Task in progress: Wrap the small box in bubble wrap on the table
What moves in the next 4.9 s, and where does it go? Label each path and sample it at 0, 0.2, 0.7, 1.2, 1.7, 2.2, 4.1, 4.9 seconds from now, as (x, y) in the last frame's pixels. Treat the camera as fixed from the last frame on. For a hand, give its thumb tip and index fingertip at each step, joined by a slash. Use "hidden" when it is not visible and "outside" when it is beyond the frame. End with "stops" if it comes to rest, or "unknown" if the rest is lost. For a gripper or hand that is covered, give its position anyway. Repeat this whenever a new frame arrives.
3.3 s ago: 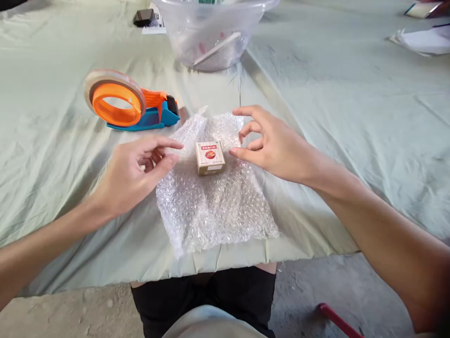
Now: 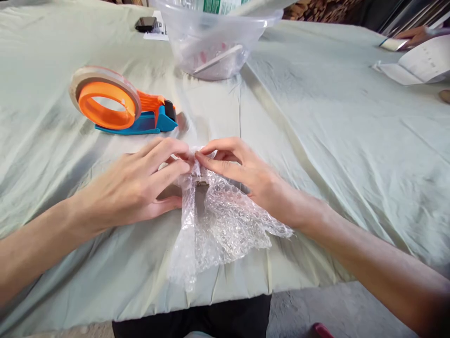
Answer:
sheet of bubble wrap: (214, 211) (222, 212) (220, 165) (208, 168) (210, 168) (210, 160) (199, 172) (206, 177)
left hand: (188, 188)/(184, 174) (200, 186)/(190, 180) (206, 169)/(187, 178) (197, 164)/(204, 139) (212, 191)/(211, 174) (192, 174)/(208, 158) (210, 196)/(201, 148) (202, 173)/(209, 156)
right hand: (212, 189)/(194, 165) (207, 190)/(206, 176) (231, 176)/(234, 188) (198, 162)/(233, 169) (208, 158)/(219, 166) (212, 168)/(212, 155) (400, 290)/(417, 296) unknown

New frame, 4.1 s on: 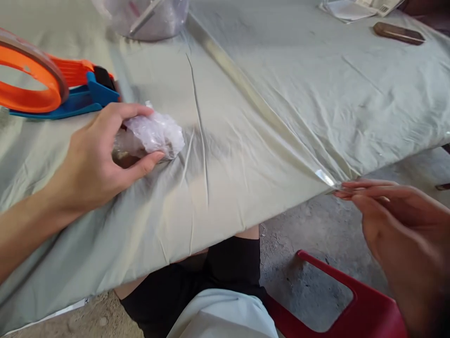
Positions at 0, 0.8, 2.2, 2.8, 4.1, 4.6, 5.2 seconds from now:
sheet of bubble wrap: (153, 136) (158, 138) (145, 136) (156, 135) (141, 115) (143, 125) (142, 119)
strip of clear tape: (326, 178) hidden (147, 131) hidden hidden hidden hidden
left hand: (167, 155)/(148, 110) (149, 131)/(157, 115) (162, 132)/(158, 132) (163, 132)/(162, 131) (149, 147)/(118, 64) (144, 140)/(129, 93) (141, 139)/(116, 89)

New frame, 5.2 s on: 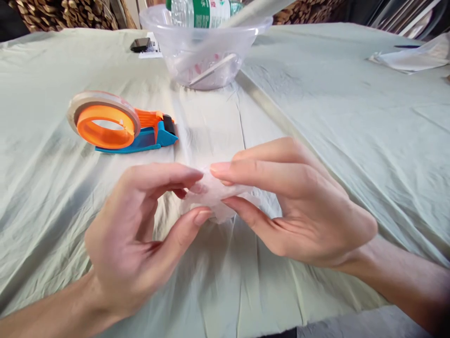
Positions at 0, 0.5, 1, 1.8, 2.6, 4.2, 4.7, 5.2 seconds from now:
small box with red label: hidden (216, 191) (216, 188) (216, 188) (215, 194) (214, 203) (214, 202) (211, 197)
sheet of bubble wrap: (217, 195) (213, 197) (214, 196) (216, 195) (215, 190) (218, 194) (217, 192) (215, 186)
left hand: (205, 207)/(206, 173) (193, 190)/(211, 183) (209, 201)/(210, 203) (204, 193)/(204, 203) (213, 186)/(199, 202) (225, 200)/(199, 199) (220, 198)/(194, 199) (208, 190)/(196, 182)
right hand: (227, 203)/(191, 193) (232, 197)/(210, 217) (249, 205)/(219, 224) (235, 185)/(229, 189) (237, 185)/(233, 165) unknown

